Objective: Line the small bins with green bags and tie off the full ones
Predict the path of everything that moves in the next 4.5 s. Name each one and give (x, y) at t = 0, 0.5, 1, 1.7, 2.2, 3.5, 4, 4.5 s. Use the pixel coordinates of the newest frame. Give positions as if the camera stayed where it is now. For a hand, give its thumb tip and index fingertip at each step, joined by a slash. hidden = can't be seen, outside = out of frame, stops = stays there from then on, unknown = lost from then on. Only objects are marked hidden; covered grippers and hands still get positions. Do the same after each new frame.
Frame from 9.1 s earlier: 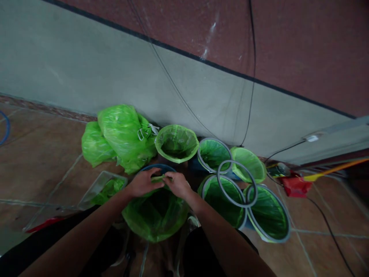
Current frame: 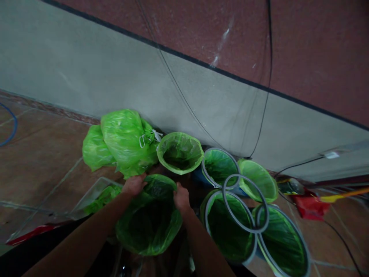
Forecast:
left hand: (145, 183)/(146, 178) (140, 182)/(138, 177) (154, 175)/(156, 172) (147, 183)/(149, 186) (157, 176)/(157, 176) (154, 179)/(158, 181) (135, 174)/(139, 174) (141, 185)/(139, 183)
right hand: (176, 192)/(174, 187) (172, 186)/(174, 183) (178, 200)/(184, 195) (173, 191)/(169, 191) (172, 185)/(172, 185) (175, 187)/(174, 185) (181, 182)/(185, 177) (231, 211)/(228, 206)

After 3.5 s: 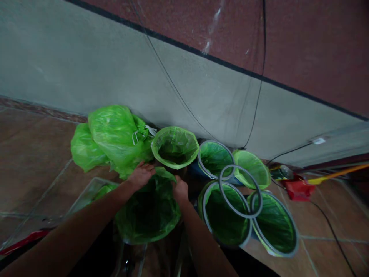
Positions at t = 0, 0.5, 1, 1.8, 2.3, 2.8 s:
grey plastic bin ring: (240, 191) (240, 191) (244, 193) (159, 199) (153, 202) (150, 206)
left hand: (150, 176)/(155, 177) (130, 172)/(134, 172) (137, 183)/(135, 182) unknown
right hand: (172, 182)/(172, 180) (178, 177)/(182, 172) (227, 201)/(225, 197) (197, 196)/(195, 192) (185, 195)/(184, 197) (182, 200)/(182, 201)

